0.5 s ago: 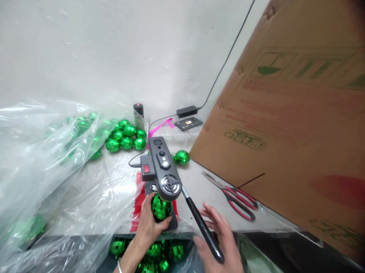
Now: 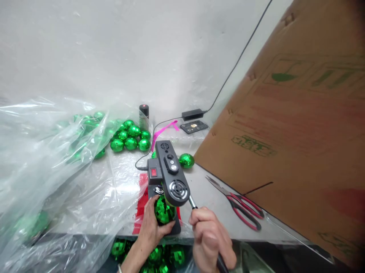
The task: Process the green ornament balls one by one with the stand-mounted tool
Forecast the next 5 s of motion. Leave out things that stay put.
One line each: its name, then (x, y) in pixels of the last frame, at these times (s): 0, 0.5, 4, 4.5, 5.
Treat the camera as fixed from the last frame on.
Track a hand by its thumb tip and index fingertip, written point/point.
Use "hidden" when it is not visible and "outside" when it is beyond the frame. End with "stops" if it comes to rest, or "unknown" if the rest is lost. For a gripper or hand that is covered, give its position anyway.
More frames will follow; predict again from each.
green faceted ornament ball: hidden hidden (153, 224) (155, 204) (163, 208)
black lever handle of the stand-mounted tool: (209, 238) (209, 240) (203, 229) stops
left hand: (169, 221)/(156, 198) (169, 221)/(157, 198) (156, 231)/(145, 208) (158, 206)/(147, 194) (168, 217)/(156, 195)
right hand: (209, 231)/(192, 241) (205, 229)/(190, 242) (177, 229)/(149, 254) unknown

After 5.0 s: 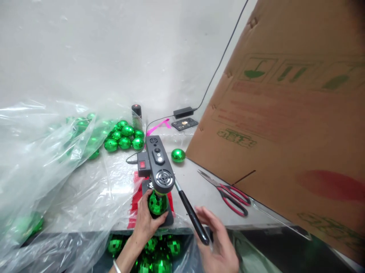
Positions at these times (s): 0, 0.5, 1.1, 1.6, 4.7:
green faceted ornament ball: (178, 155) (178, 155) (178, 155) (178, 155) (153, 202)
right hand: (194, 228)/(194, 210) (186, 208)/(176, 222) (186, 212)/(175, 222) (187, 210)/(176, 222) (193, 212)/(188, 206)

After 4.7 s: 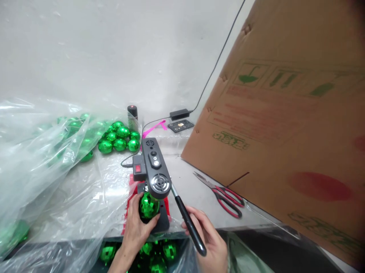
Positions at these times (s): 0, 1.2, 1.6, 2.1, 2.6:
left hand: (153, 211)/(143, 194) (159, 216)/(153, 196) stops
right hand: (190, 216)/(185, 210) (187, 214)/(174, 230) (182, 216)/(174, 233) unknown

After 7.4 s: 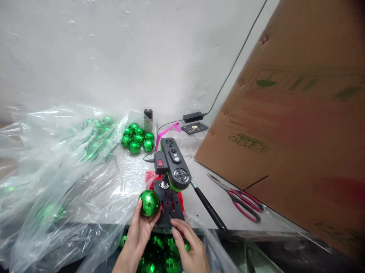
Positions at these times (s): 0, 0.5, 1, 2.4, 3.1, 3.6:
green faceted ornament ball: (149, 203) (160, 201) (168, 204) (172, 205) (170, 204) (167, 204)
black lever handle of the stand-mounted tool: (209, 208) (209, 208) (209, 208) (208, 220) (205, 218) (199, 221)
left hand: (144, 197)/(147, 195) (165, 204)/(151, 192) (172, 210)/(162, 192) (175, 213)/(166, 192) (174, 210)/(164, 191) (175, 209)/(160, 191)

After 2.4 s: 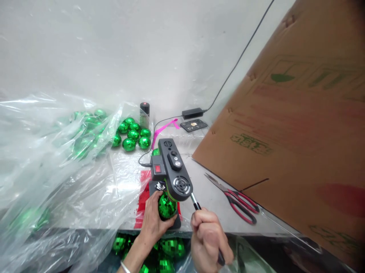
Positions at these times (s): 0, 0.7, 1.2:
black lever handle of the stand-mounted tool: (208, 231) (206, 230) (198, 232)
right hand: (204, 225)/(194, 239) (205, 226)/(192, 240) (201, 232)/(185, 239)

